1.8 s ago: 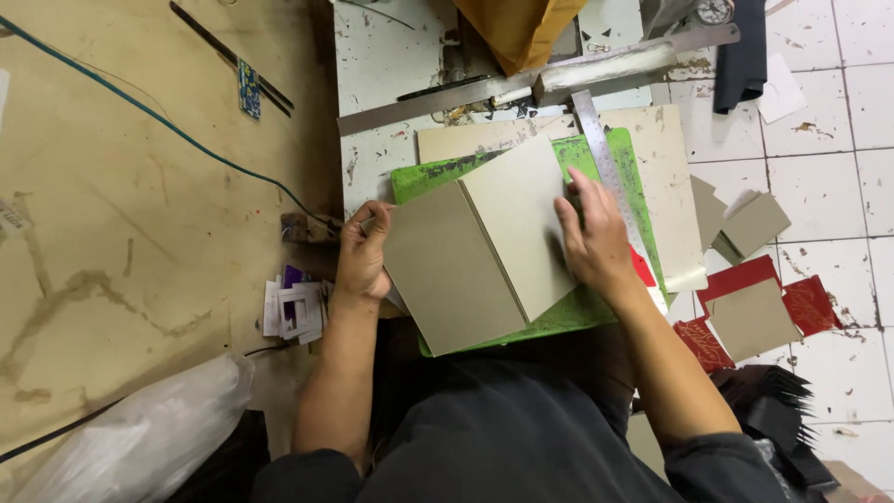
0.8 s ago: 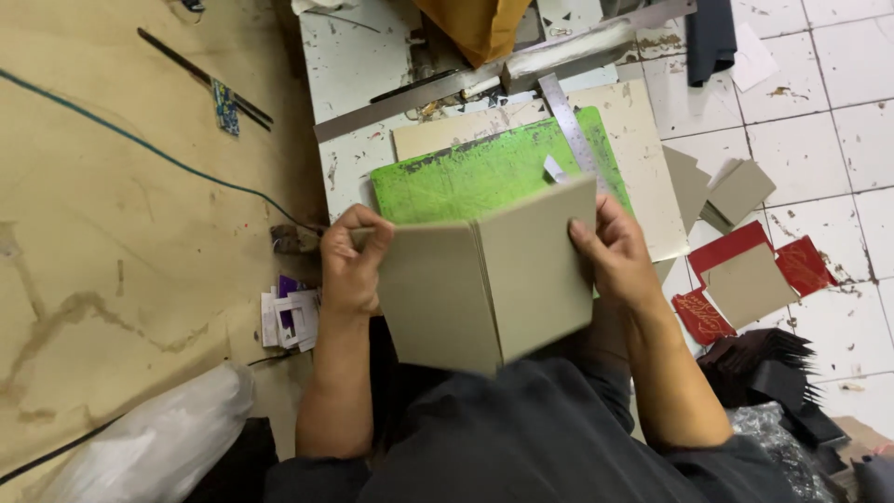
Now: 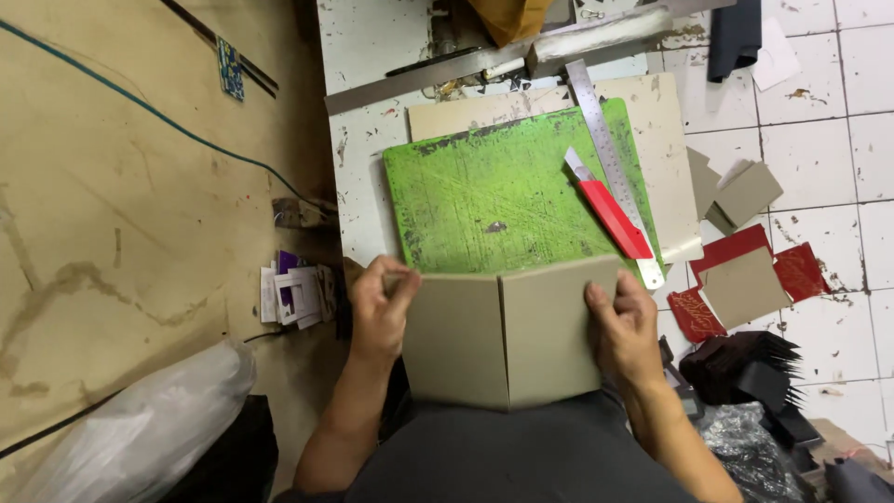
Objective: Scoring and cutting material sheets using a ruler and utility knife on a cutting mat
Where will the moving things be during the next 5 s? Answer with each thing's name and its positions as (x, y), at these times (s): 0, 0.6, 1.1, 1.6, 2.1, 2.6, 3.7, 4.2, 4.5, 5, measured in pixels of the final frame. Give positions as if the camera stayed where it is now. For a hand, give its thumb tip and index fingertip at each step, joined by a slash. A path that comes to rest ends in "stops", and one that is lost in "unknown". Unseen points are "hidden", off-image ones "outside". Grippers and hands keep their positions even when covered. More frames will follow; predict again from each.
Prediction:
small grey board: (455, 340) (457, 349) (497, 342) (413, 317) (461, 271) (492, 269) (551, 235) (520, 247) (501, 247) (497, 212)
small grey board stack: (559, 333) (569, 337) (539, 344) (617, 267) (722, 277) (784, 311) (797, 199) (797, 199) (797, 199) hidden
small grey board: hidden hidden hidden hidden hidden hidden hidden (526, 237) (564, 222) (875, 218)
left hand: (423, 267)/(415, 273) (440, 307)/(422, 303) (487, 238)/(465, 236) (390, 253)/(347, 255) (430, 214)/(413, 210) (475, 207)/(470, 215) (546, 252)/(476, 192) (553, 262)/(497, 199) (513, 257)/(495, 201) (467, 204)/(461, 211)
right hand: (591, 284)/(590, 282) (600, 292)/(604, 289) (525, 261)/(508, 265) (632, 215)/(648, 224) (788, 278)/(792, 261) (821, 317)/(832, 312) (596, 297)/(605, 253) (542, 311)/(544, 244) (639, 265)/(635, 231) outside

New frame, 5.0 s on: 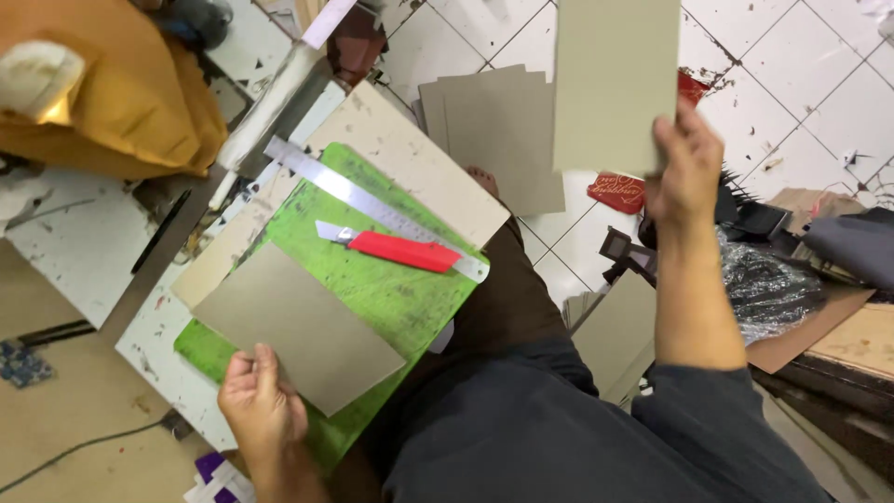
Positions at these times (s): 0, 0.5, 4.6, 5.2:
small grey board: (299, 328) (297, 348) (160, 467) (298, 369)
small grey board: (616, 77) (580, 74) stops
large grey board stack: (500, 137) (500, 137) (341, 154) (186, 261)
left hand: (262, 348)/(258, 362) (251, 371)/(255, 377) (124, 482)/(158, 457) (248, 386)/(229, 377)
right hand: (654, 120)/(657, 90) (589, 228)/(584, 227) (246, 291)/(327, 312) (293, 484)/(235, 486)

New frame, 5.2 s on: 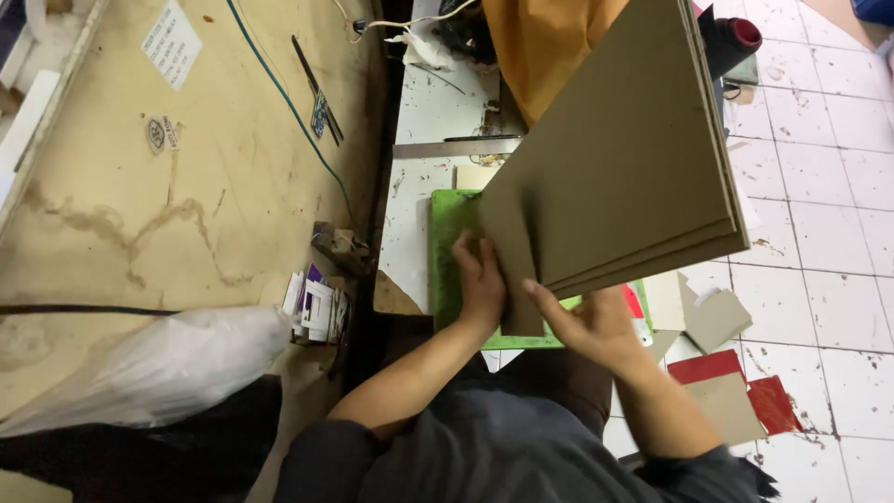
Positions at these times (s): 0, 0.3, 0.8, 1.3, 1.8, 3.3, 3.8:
red utility knife: (631, 300) (631, 300) (631, 300) (631, 300) (631, 300) (650, 268) (739, 311)
short steel ruler: (643, 330) (643, 330) (643, 330) (643, 330) (643, 330) (631, 230) (720, 251)
small grey board: (514, 265) (521, 266) (545, 233) (548, 229) (534, 232) (470, 261) (492, 270)
large grey board stack: (622, 154) (566, 160) (576, 182) (581, 176) (584, 150) (542, 157) (579, 243)
left hand: (485, 244)/(469, 231) (505, 236)/(435, 173) (510, 219)/(490, 189) (499, 220)/(489, 195) (491, 213)/(463, 197) (439, 211)/(441, 201) (507, 216)/(481, 208)
right hand: (540, 299)/(568, 258) (577, 270)/(577, 274) (586, 252)/(614, 224) (583, 249)/(615, 218) (579, 253)/(600, 226) (651, 285)/(660, 285) (718, 312)/(711, 329)

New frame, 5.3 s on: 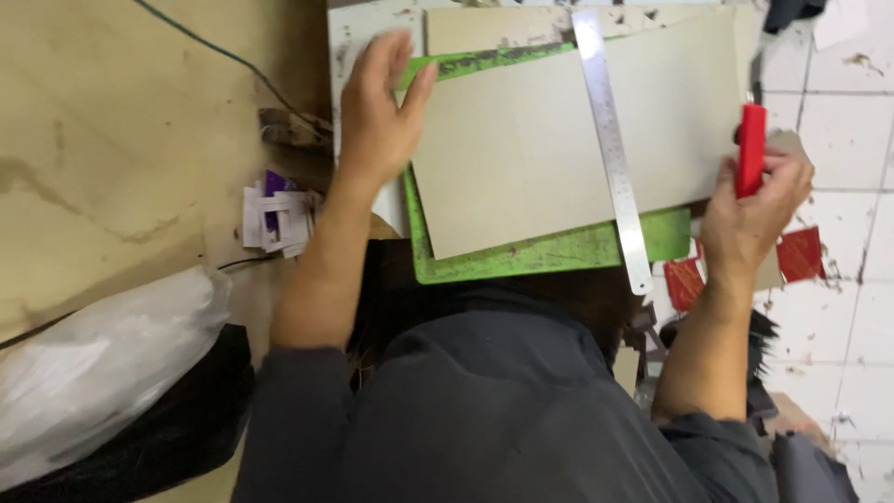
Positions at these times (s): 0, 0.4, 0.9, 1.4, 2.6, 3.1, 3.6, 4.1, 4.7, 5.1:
red utility knife: (751, 147) (740, 122) (746, 121) (752, 123) (547, 207) (521, 233) (518, 239) (521, 241) stops
left hand: (432, 78)/(411, 42) (398, 176)/(383, 144) (405, 174)/(390, 142) (409, 166)/(386, 130) (405, 240)/(394, 209) (411, 242)/(401, 207) (402, 216)/(391, 182) (384, 99)/(380, 58) (385, 129)/(376, 95) (396, 140)/(384, 105)
right hand: (734, 155)/(751, 168) (724, 145)/(738, 150) (722, 143)/(739, 140) (725, 139)/(744, 144) (544, 218)/(564, 215) (524, 241)/(546, 234) (524, 239)/(543, 235) (532, 233)/(538, 229) (534, 236)/(548, 240) (529, 236)/(545, 236)

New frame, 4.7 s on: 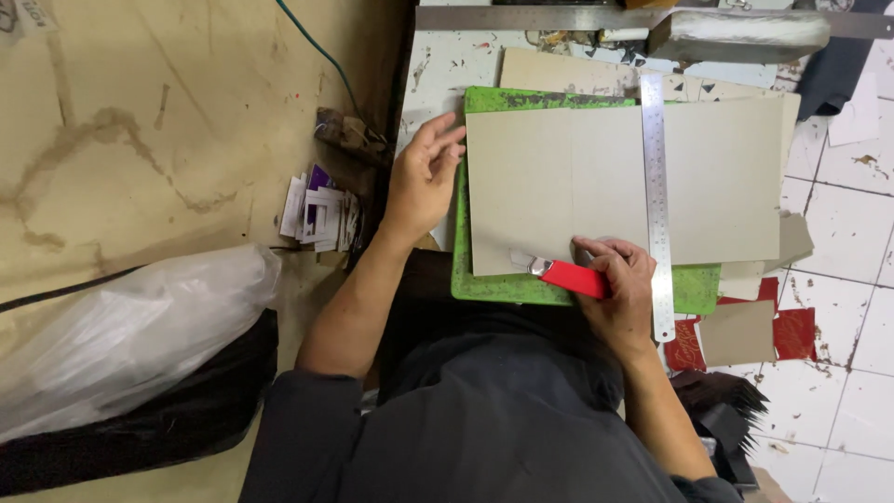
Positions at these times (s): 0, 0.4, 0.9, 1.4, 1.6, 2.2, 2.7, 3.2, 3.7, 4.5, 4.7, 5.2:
red utility knife: (568, 275) (568, 275) (567, 275) (566, 275) (594, 286) (664, 292) (550, 292) (551, 287) (550, 287) (557, 295) stops
short steel ruler: (658, 205) (658, 205) (658, 205) (658, 205) (658, 205) (650, 196) (557, 200) stops
left hand: (455, 148)/(452, 116) (463, 160)/(458, 126) (504, 138)/(505, 98) (549, 137)/(550, 104) (554, 137)/(554, 108) (554, 149)/(558, 115) (548, 144)/(550, 125) (556, 146)/(568, 119) (554, 147)/(571, 118) stops
right hand: (576, 272)/(592, 278) (570, 271)/(588, 273) (575, 267)/(589, 273) (583, 270)/(594, 275) (606, 285)/(616, 280) (638, 299)/(675, 286) (554, 302)/(577, 262) (559, 304)/(582, 256) (558, 305)/(580, 255) (570, 309)/(586, 264) stops

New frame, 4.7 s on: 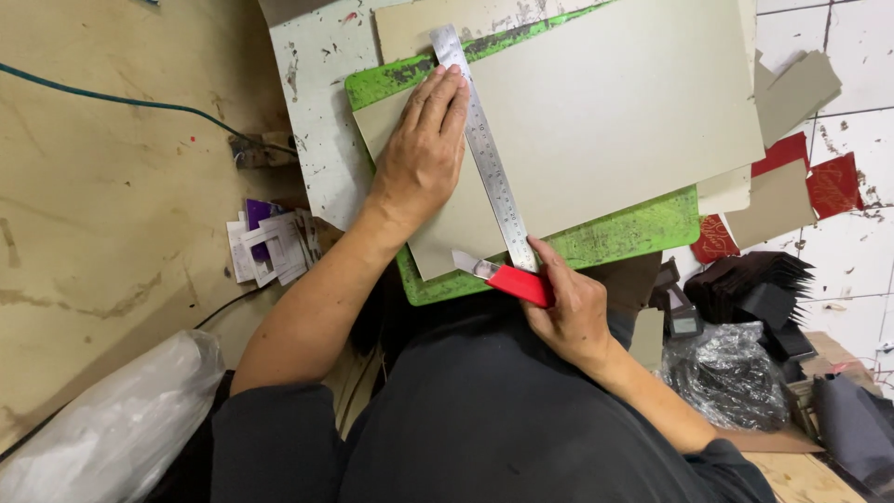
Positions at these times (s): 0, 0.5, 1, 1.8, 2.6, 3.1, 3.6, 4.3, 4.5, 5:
red utility knife: (513, 281) (511, 280) (531, 277) outside outside outside (620, 12) (493, 100) stops
left hand: (459, 127)/(465, 82) (461, 125)/(467, 83) (513, 192)/(465, 94) (511, 220)/(469, 97) (510, 221)/(469, 99) (511, 220)/(471, 98) (509, 221)/(468, 101) (494, 218)/(470, 99) (501, 226)/(469, 99) (503, 229)/(470, 100)
right hand: (532, 292)/(533, 241) (530, 291)/(532, 241) (545, 288)/(540, 240) outside outside outside (646, 34)/(629, 30) (514, 152)/(501, 97) stops

